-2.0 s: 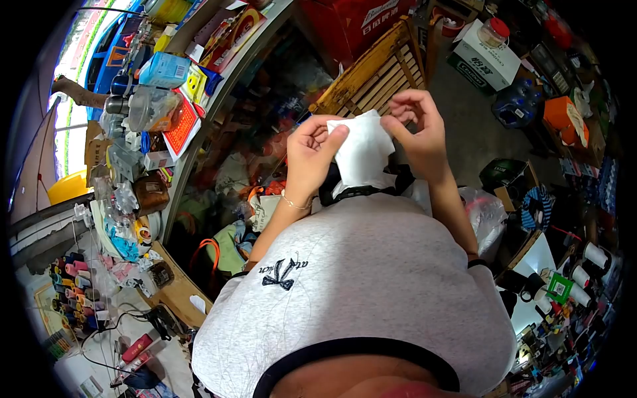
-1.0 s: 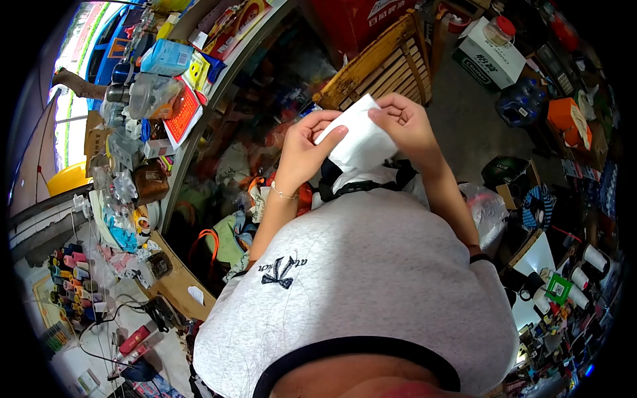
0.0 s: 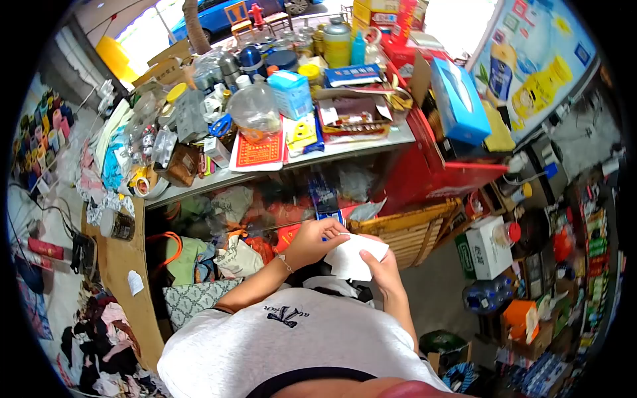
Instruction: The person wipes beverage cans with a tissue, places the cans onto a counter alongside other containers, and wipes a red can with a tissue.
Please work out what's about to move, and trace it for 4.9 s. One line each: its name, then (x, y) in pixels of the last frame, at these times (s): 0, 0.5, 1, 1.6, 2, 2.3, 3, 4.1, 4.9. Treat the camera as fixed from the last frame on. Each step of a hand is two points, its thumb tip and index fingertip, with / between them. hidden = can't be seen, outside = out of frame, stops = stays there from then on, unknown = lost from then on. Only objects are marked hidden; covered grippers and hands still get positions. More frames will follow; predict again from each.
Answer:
white tissue: (354, 258) (312, 196) (298, 179) (300, 179) (300, 179) (306, 182) (221, 60) (224, 72) (198, 44)
left hand: (347, 238)/(345, 234) (195, 96)/(194, 91) (192, 54)/(193, 51) (206, 67)/(207, 58) (207, 64)/(209, 57) (197, 76)/(200, 64) (200, 78)/(196, 71) (197, 86)/(204, 64) (195, 80)/(194, 70)
right hand: (361, 251)/(360, 238) (322, 189)/(319, 186) (305, 173)/(305, 169) (307, 174)/(311, 172) (308, 172)/(310, 172) (317, 172)/(316, 173) (210, 58)/(215, 52) (210, 78)/(217, 67) (190, 50)/(192, 42)

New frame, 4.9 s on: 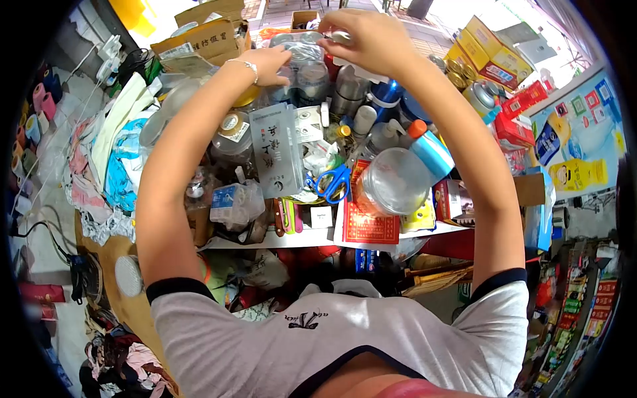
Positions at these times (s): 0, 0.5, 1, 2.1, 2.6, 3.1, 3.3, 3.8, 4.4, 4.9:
white tissue: (343, 42) (488, 354) (490, 361) (458, 333) (461, 347) (443, 345) (410, 354) (368, 354) (360, 361) (361, 353)
red Budweiser can: (330, 67) (330, 67) (343, 49) (390, 6) (499, 328) (445, 331) (415, 331) (357, 342) (346, 357) (346, 350)
left hand: (284, 82)/(282, 62) (308, 53)/(310, 36) (333, 62)/(345, 41) outside (489, 332)/(528, 302) (447, 348)/(469, 323) (415, 349)/(431, 323) (357, 352)/(366, 338) (345, 363)/(355, 354) (345, 356)/(354, 347)
right hand: (323, 45)/(328, 28) (450, 388)/outside (465, 388)/outside (458, 319)/(461, 311) (455, 337)/(495, 305) (434, 341)/(453, 326) (409, 343)/(420, 327) (376, 350)/(376, 342) (355, 366)/(361, 364) (358, 358)/(362, 355)

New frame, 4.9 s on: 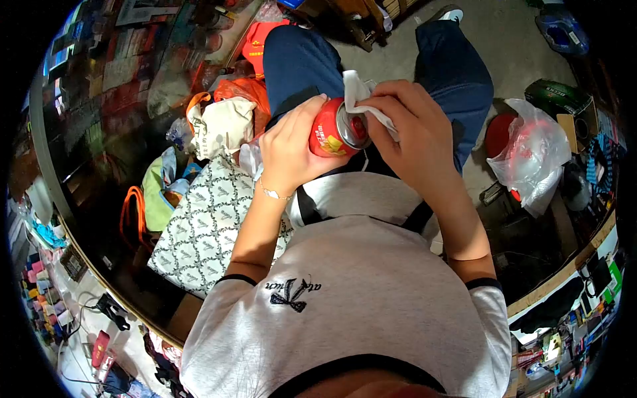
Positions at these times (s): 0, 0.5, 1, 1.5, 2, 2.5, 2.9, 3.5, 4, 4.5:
white tissue: (364, 101) (375, 104) (352, 119) (343, 124) (351, 136) (322, 138) (367, 131) (322, 117) (396, 98) (320, 123)
red Budweiser can: (336, 128) (315, 122) (320, 142) (334, 173) (329, 162) (325, 172) (324, 147) (315, 151) (300, 141) (308, 163)
left hand: (347, 147)/(326, 99) (330, 135)/(298, 94) (327, 160)/(315, 114) (331, 203)/(343, 149) (332, 196)/(336, 125) (330, 196)/(342, 144) (333, 182)/(332, 125) (333, 171)/(325, 119) (315, 161)/(299, 118) (329, 172)/(324, 151)
right hand: (371, 124)/(370, 106) (384, 101)/(382, 94) (351, 128)/(345, 113) (350, 130)/(342, 122) (367, 158)/(354, 141) (354, 160)/(332, 152) (388, 148)/(375, 148) (335, 151)/(321, 131) (415, 97)/(395, 86) (324, 159)/(292, 134)

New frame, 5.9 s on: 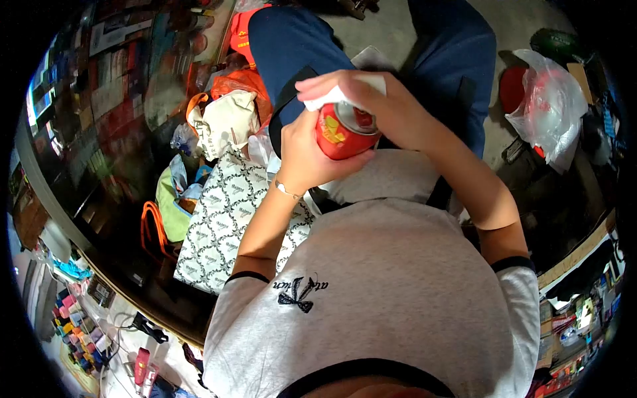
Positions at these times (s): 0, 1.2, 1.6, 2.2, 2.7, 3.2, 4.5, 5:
white tissue: (343, 94) (325, 137) (350, 157) (386, 101) (483, 38) (325, 27) (329, 144) (437, 52)
red Budweiser can: (345, 130) (294, 97) (319, 91) (316, 130) (339, 128) (336, 146) (318, 86) (310, 104)
left hand: (366, 153)/(338, 106) (240, 94)/(312, 64) (260, 83)/(341, 56) (244, 112)/(302, 67) (264, 94)/(355, 69) (257, 122)/(347, 67) (265, 75)/(333, 53) (248, 91)/(333, 59)
right hand: (344, 78)/(308, 103) (331, 211)/(297, 186) (343, 198)/(306, 179) (418, 104)/(362, 8) (497, 49)/(472, 14) (369, 111)/(310, 75) (339, 187)/(317, 189) (481, 57)/(445, 32)

